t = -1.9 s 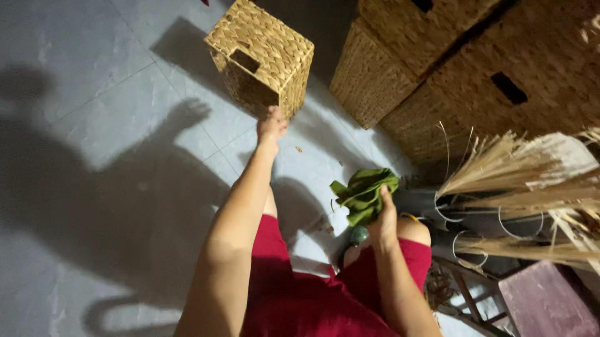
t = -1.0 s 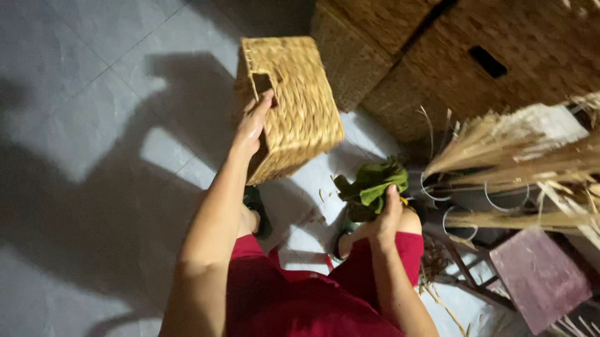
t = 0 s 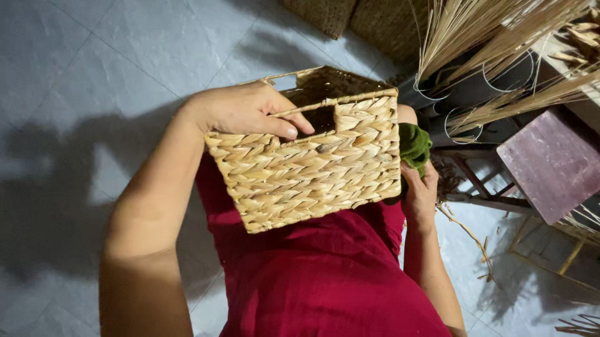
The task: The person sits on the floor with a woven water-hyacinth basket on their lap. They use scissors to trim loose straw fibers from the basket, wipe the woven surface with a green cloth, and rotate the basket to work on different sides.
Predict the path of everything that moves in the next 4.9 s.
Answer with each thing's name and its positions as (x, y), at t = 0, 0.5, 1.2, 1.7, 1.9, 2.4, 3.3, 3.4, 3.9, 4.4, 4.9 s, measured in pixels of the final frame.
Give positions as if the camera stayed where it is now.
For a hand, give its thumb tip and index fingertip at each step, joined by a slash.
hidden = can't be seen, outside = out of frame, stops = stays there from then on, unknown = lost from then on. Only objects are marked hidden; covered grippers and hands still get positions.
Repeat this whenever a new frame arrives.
left hand: (295, 137)/(310, 128) (314, 153)/(307, 135) (306, 135)/(303, 128) (304, 143)/(301, 117) (300, 141)/(301, 121) (312, 138)/(305, 130) (298, 141)/(298, 131) (298, 142)/(298, 129) (299, 132)/(299, 104) (309, 139)/(309, 91) (310, 140)/(313, 86)
right hand: (402, 163)/(402, 148) (399, 165)/(399, 149) (397, 164)/(396, 151) (399, 164)/(397, 151) (399, 164)/(396, 152) (400, 164)/(398, 152) (401, 165)/(399, 152) (401, 165)/(399, 152) (406, 166)/(404, 155) (422, 164)/(422, 153) (422, 164)/(421, 152)

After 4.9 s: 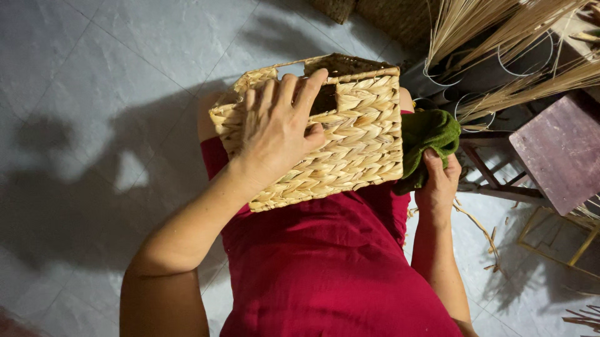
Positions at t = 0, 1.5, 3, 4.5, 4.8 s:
woven water-hyacinth basket: (313, 133) (278, 130) (289, 134) (303, 124) (302, 125)
green cloth: (429, 140) (474, 169) (550, 132) stops
yellow-handled scissors: hidden (417, 105) (414, 107) (525, 150) (346, 192)
left hand: (316, 128)/(319, 71) (281, 130)/(281, 114) (279, 146)/(279, 136) (350, 194)/(354, 166) (350, 189)/(358, 173)
right hand: (431, 152)/(430, 140) (476, 174)/(477, 166) (409, 111)/(421, 100) (524, 209)/(536, 206) (386, 239)/(380, 229)

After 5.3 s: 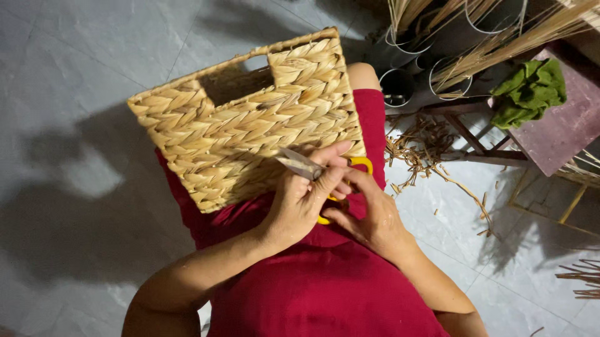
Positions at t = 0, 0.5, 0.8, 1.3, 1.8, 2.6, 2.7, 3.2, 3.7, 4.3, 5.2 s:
woven water-hyacinth basket: (253, 120) (248, 110) (246, 109) (247, 116) (248, 117) (271, 123) (273, 123) (283, 123) (286, 124) (288, 124) (278, 124)
yellow-handled scissors: (326, 180) (405, 164) (400, 153) (393, 131) (385, 133) (363, 119) (352, 120) (340, 119) (337, 121) (314, 131) (346, 140)
left hand: (344, 174)/(352, 149) (335, 123)/(342, 109) (333, 113)/(326, 111) (322, 114)/(316, 107) (328, 106)/(321, 104) (250, 83)/(244, 43) (258, 86)/(255, 49) (280, 113)/(284, 76) (284, 111)/(289, 84) (286, 108)/(291, 87) (283, 110)/(298, 86)
right hand: (329, 213)/(346, 173) (386, 184)/(408, 148) (388, 180)/(405, 141) (386, 156)/(392, 118) (378, 153)/(382, 117) (384, 136)/(375, 96) (379, 139)/(369, 96) (387, 140)/(368, 96) (392, 143)/(370, 99) (365, 150)/(343, 102) (387, 160)/(371, 114)

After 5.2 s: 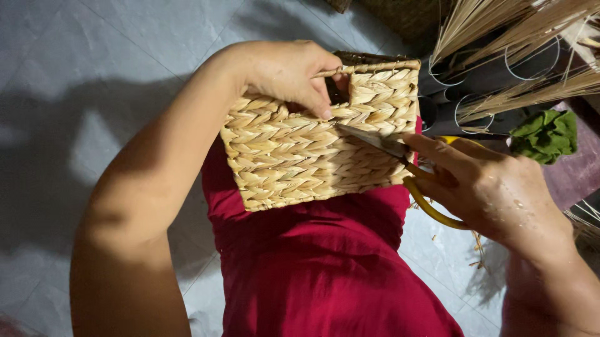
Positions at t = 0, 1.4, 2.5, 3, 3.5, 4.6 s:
woven water-hyacinth basket: (319, 131) hidden (300, 119) (307, 124) (317, 122) (264, 131)
yellow-handled scissors: (417, 161) (433, 199) (411, 191) (412, 196) (413, 182) (457, 120)
right hand: (419, 182)/(411, 136) (424, 212)/(439, 182) (406, 203)/(411, 177) (409, 213)/(418, 180) (403, 190)/(416, 164) (456, 119)/(452, 97)

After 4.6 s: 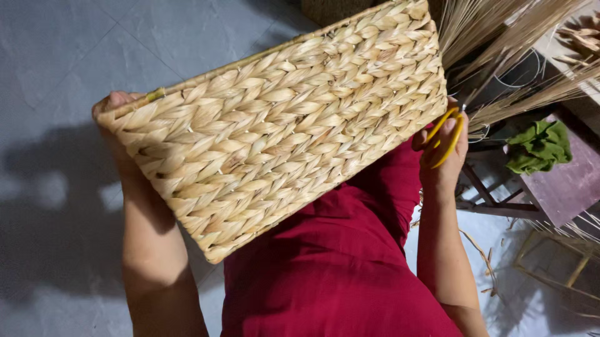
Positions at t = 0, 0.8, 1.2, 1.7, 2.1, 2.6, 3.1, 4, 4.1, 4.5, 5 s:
woven water-hyacinth basket: (277, 122) (266, 113) (269, 101) (292, 100) (302, 102) (248, 106) (244, 126) (247, 122) (251, 125) (304, 113) (313, 118)
green cloth: (539, 146) (539, 146) (539, 146) (539, 146) (539, 146) (539, 146) (539, 146) (539, 146) (530, 156) (530, 159) (581, 227)
yellow-handled scissors: (454, 122) (473, 137) (491, 102) (486, 95) (479, 102) (453, 156) (410, 163) (429, 142) (429, 142) hidden hidden
left hand: (120, 86)/(134, 110) (177, 118)/(178, 133) (173, 52)/(176, 69) (193, 32)/(196, 47) (191, 41)/(193, 53) (178, 49)/(180, 57) (186, 34)/(185, 42) (197, 17)/(195, 22) (189, 21)/(188, 25) (193, 30)/(193, 30) (200, 41)/(201, 37)
right hand: (452, 120)/(448, 103) (470, 145)/(462, 119) (502, 102)/(486, 84) (498, 90)/(484, 78) (485, 101)/(472, 90) (446, 157)/(444, 148) (406, 162)/(418, 162) (496, 161)/(494, 157) (535, 169)/(558, 161) (536, 157)/(552, 149) outside

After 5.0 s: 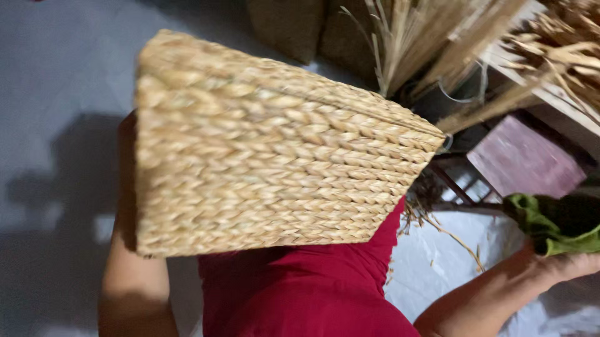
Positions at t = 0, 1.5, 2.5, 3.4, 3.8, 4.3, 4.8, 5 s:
woven water-hyacinth basket: (277, 154) (295, 141) (313, 148) (312, 147) (311, 147) (316, 142) (309, 143) (310, 145)
green cloth: (555, 223) (457, 136) (237, 129) (232, 135) (358, 134) (282, 158) (321, 172) (386, 169)
left hand: (144, 105)/(147, 95) (139, 83)/(155, 33) (158, 85)/(183, 82) (160, 81)/(181, 74) (161, 82)/(185, 71) (164, 78)/(186, 69) (159, 78)/(180, 69) (160, 81)/(182, 73)
right hand: outside/(588, 204) (489, 129)/(470, 104) (248, 154)/(229, 132) (241, 157)/(218, 142) (363, 152)/(360, 139) (287, 179)/(271, 163) (327, 199)/(320, 183) (382, 192)/(384, 179)

